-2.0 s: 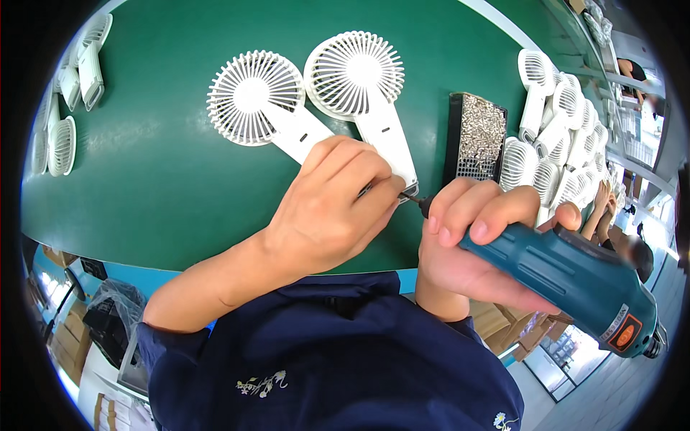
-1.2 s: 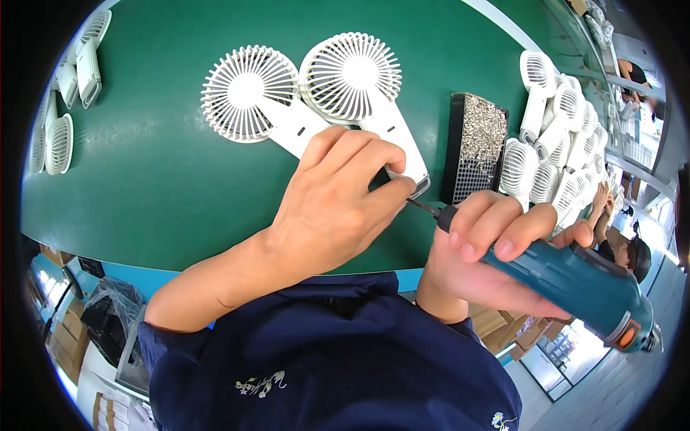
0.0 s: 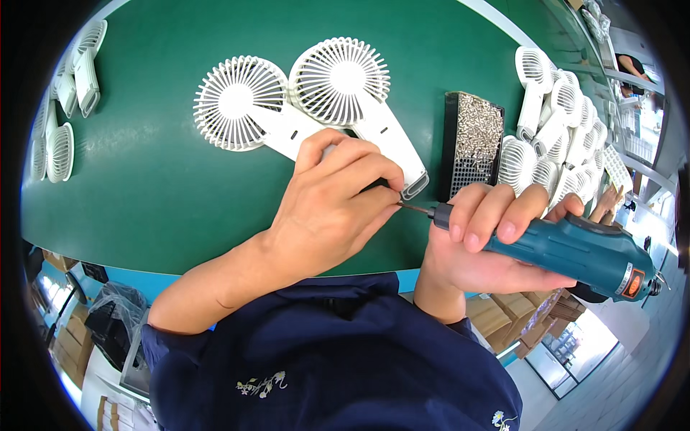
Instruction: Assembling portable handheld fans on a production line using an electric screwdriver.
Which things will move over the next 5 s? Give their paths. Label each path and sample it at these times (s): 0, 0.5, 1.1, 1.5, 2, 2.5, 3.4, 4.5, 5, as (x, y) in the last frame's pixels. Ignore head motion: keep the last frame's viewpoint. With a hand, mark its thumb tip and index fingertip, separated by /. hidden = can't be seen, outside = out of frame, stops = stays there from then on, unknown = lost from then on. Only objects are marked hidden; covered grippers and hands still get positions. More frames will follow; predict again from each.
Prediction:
teal electric screwdriver: (548, 248) (548, 264) (544, 280) (540, 280) (532, 288) (558, 286) (552, 264) (534, 299) (530, 258)
white handheld fan: (266, 117) (266, 118) (269, 119) (267, 117) (268, 116) (268, 118) (273, 148) stops
left hand: (385, 210)/(388, 201) (386, 211)/(391, 199) (390, 213)/(418, 171) (382, 198)/(412, 159) (390, 191)/(404, 161) (349, 211)/(374, 135) (367, 247)/(361, 230) (342, 216)/(360, 177) unknown
right hand: (576, 293)/(583, 193) (574, 302)/(590, 214) (565, 325)/(592, 238) (560, 326)/(589, 237) (546, 329)/(564, 241) (574, 338)/(613, 252) (583, 295)/(598, 208) (550, 337)/(590, 242) (551, 308)/(577, 192)

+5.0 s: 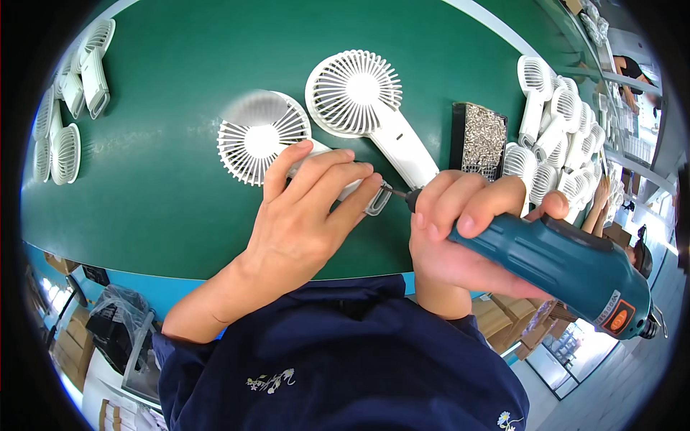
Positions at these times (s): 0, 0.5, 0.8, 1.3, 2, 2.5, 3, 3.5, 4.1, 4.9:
teal electric screwdriver: (534, 256) (529, 280) (530, 278) (575, 250) (572, 277) (565, 291) (550, 318) (526, 305) (502, 307) (188, 184)
white handheld fan: (288, 155) (285, 155) (287, 153) (296, 159) (297, 157) (297, 157) (297, 157) (295, 158) (294, 159) (309, 151)
right hand: (553, 301)/(574, 198) (547, 331)/(557, 210) (543, 311)/(568, 216) (576, 289)/(593, 210) (587, 307)/(603, 243) (586, 312)/(605, 249) (558, 323)/(576, 291) (543, 319)/(560, 264) (504, 318)/(521, 268) (324, 365)/(285, 309)

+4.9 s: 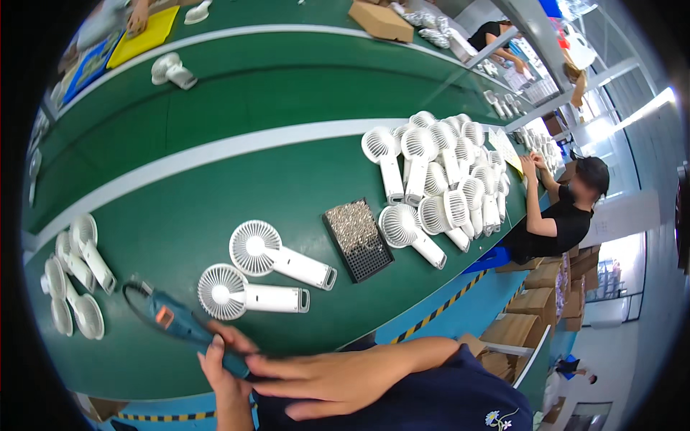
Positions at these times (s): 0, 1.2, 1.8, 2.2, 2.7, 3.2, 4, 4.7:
teal electric screwdriver: (189, 326) (203, 252) (198, 255) stops
white handheld fan: (246, 294) (337, 187) (300, 182) (319, 180) (323, 180) (343, 169) (341, 188) (338, 186)
white handheld fan: (278, 256) (298, 202) (262, 187) (284, 176) (285, 175) (308, 162) (292, 187) (304, 180)
left hand: (214, 339)/(225, 337) (231, 272)/(217, 238) (279, 265)/(273, 259) (283, 263)/(278, 254) (282, 259)/(278, 251) (287, 255)/(287, 248) (302, 270)/(297, 258) (296, 263)/(297, 253)
right hand: (300, 410)/(263, 383) (341, 213)/(300, 211) (297, 196)/(267, 204) (312, 190)/(284, 201) (317, 189)/(288, 197) (333, 179)/(301, 187) (361, 192)/(328, 207) (328, 198)/(295, 208)

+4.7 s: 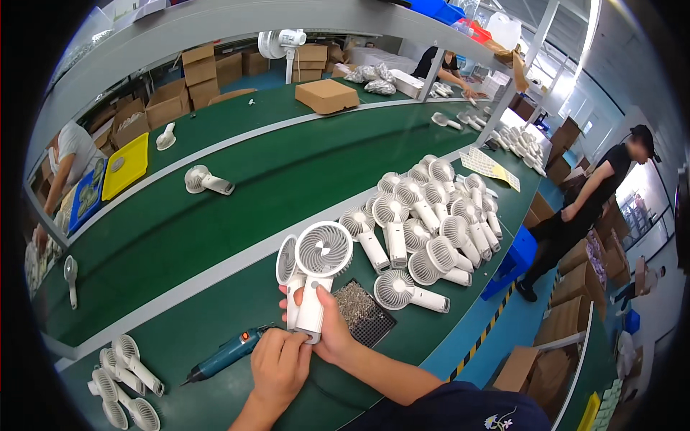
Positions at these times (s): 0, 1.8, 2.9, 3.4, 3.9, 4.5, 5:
white handheld fan: (319, 275) (504, 209) hidden hidden hidden hidden hidden
white handheld fan: (207, 181) (207, 181) hidden (250, 172) (141, 235) (245, 264) (242, 275)
white handheld fan: (71, 278) (71, 278) (71, 278) (71, 278) (71, 278) (91, 265) (170, 271)
left hand: (305, 345)/(302, 338) (313, 401)/(304, 390) unknown
right hand: (316, 286)/(292, 301) (491, 206)/(500, 207) (261, 183)/(260, 162) (254, 178)/(257, 161) (161, 250)/(154, 230) (273, 296)/(278, 268) (219, 359)/(214, 331)

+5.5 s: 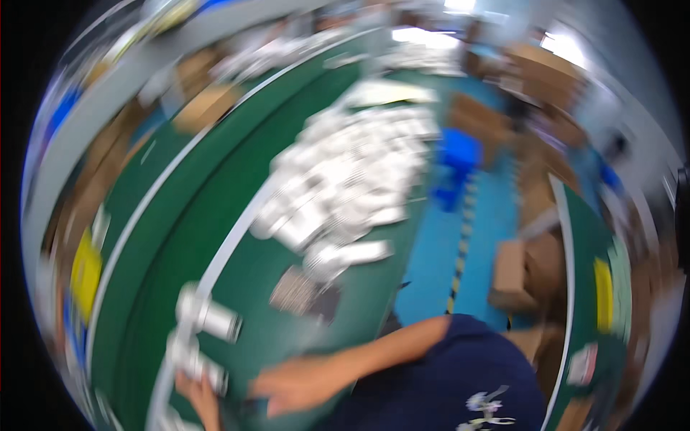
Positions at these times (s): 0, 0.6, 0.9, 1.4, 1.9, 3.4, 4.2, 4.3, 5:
teal electric screwdriver: (254, 405) (286, 360) (316, 340) (416, 246) (370, 238) (344, 265) (337, 280) (336, 278) (330, 273)
white handheld fan: (205, 312) (205, 312) (205, 312) (205, 312) (214, 315) (259, 332) stops
white handheld fan: (194, 363) (199, 362) (199, 362) (203, 358) (209, 353) (259, 369) stops
left hand: (195, 380)/(183, 372) (287, 363)/(284, 339) (281, 355)/(277, 337) (249, 353)/(213, 323) (243, 334)/(221, 310) (320, 351)/(310, 347) (313, 344)/(285, 317) stops
right hand: (277, 417)/(252, 399) (308, 374)/(280, 344) (363, 377)/(332, 359) (406, 280)/(385, 229) (399, 245)/(322, 236) (377, 256)/(313, 272) (370, 295)/(286, 287) (368, 293)/(285, 285) (363, 290)/(283, 281)

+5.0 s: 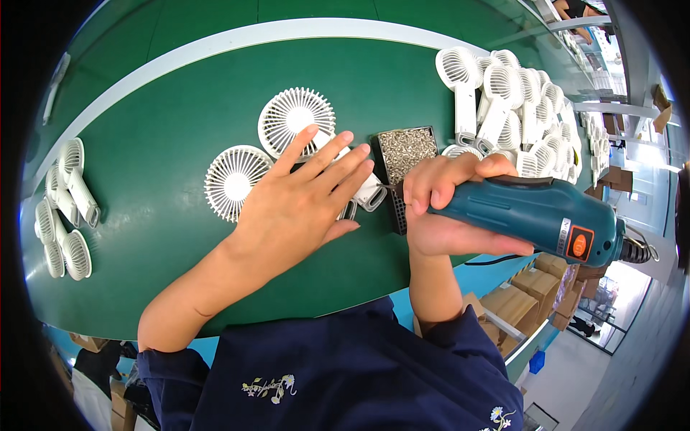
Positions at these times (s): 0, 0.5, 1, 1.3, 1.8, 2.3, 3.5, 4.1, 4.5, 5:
teal electric screwdriver: (512, 213) (535, 232) (534, 216) (533, 225) (526, 273) (534, 251) (505, 247) (498, 260) (499, 259) (510, 262)
white handheld fan: (318, 144) (318, 148) (317, 147) (319, 147) (321, 146) (321, 146) hidden (321, 146) (322, 147) (336, 151)
left hand: (350, 223)/(364, 168) (345, 225)/(365, 169) (340, 224)/(365, 166) (346, 226)/(369, 178) (371, 241)/(370, 232) (376, 253)/(373, 242) unknown
right hand: (529, 272)/(485, 161) (551, 280)/(537, 178) (550, 259)/(530, 172) (549, 268)/(531, 185) (557, 308)/(548, 240) (567, 271)/(552, 214) (530, 294)/(496, 185) (510, 317)/(474, 205) (513, 311)/(477, 208) (529, 277)/(490, 237)

